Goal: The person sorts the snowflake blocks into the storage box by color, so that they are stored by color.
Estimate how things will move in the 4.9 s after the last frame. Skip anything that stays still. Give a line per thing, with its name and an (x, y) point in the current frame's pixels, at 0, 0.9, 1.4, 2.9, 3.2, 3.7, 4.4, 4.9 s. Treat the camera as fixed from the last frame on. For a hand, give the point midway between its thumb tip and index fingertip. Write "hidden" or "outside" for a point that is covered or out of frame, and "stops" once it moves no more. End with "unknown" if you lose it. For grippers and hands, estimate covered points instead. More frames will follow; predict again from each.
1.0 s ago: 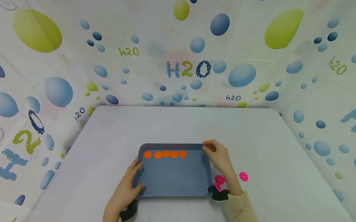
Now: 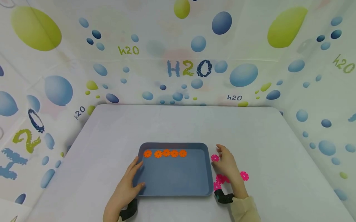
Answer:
pink snowflake block: (215, 158) (216, 155) (218, 156) (214, 148) (204, 147) (185, 147) (159, 157) (146, 164)
right hand: (211, 153) (211, 156) (214, 156) (210, 144) (201, 143) (181, 144) (154, 154) (141, 161)

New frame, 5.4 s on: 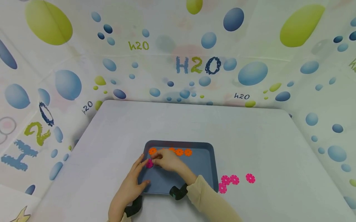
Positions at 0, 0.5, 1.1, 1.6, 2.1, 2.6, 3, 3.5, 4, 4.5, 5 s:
pink snowflake block: (235, 180) (235, 180) (235, 180) (235, 180) (235, 180) (235, 180) (235, 180) (236, 179) (238, 180) (237, 171) (227, 151)
right hand: (148, 161) (149, 156) (172, 146) (214, 155) (226, 168) (231, 175) (231, 177) (231, 178) (232, 179) (232, 169) (221, 149)

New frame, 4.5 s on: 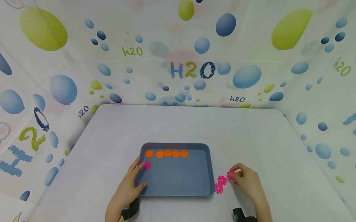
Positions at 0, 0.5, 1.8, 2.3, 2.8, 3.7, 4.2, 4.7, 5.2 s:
pink snowflake block: (231, 175) (221, 155) (163, 166) (163, 166) (157, 170) stops
right hand: (226, 173) (215, 153) (158, 163) (158, 163) (156, 164) (163, 158) (186, 146) (208, 150) (213, 163)

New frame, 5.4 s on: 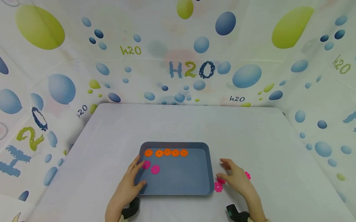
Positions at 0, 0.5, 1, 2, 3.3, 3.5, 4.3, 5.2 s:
pink snowflake block: (221, 179) (221, 179) (221, 179) (225, 178) (179, 151) (171, 155) (168, 163) (168, 164)
right hand: (214, 168) (214, 172) (214, 172) (216, 175) (171, 150) (164, 153) (161, 161) (162, 162)

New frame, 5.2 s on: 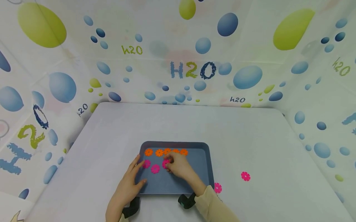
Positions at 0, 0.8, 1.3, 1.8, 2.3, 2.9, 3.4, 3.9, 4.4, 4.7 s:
right hand: (161, 163) (162, 165) (195, 149) (209, 155) (212, 168) (211, 174) (210, 178) (210, 181) (209, 185) (209, 189)

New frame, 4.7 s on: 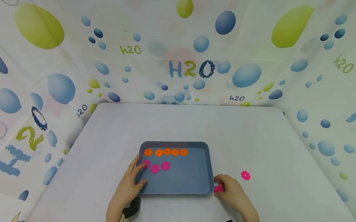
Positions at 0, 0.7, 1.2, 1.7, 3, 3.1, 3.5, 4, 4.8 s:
pink snowflake block: (219, 189) (221, 172) (207, 158) (191, 159) (178, 166) stops
right hand: (209, 189) (215, 166) (201, 154) (185, 154) (173, 162) (174, 162) (178, 158) (194, 151) (222, 156)

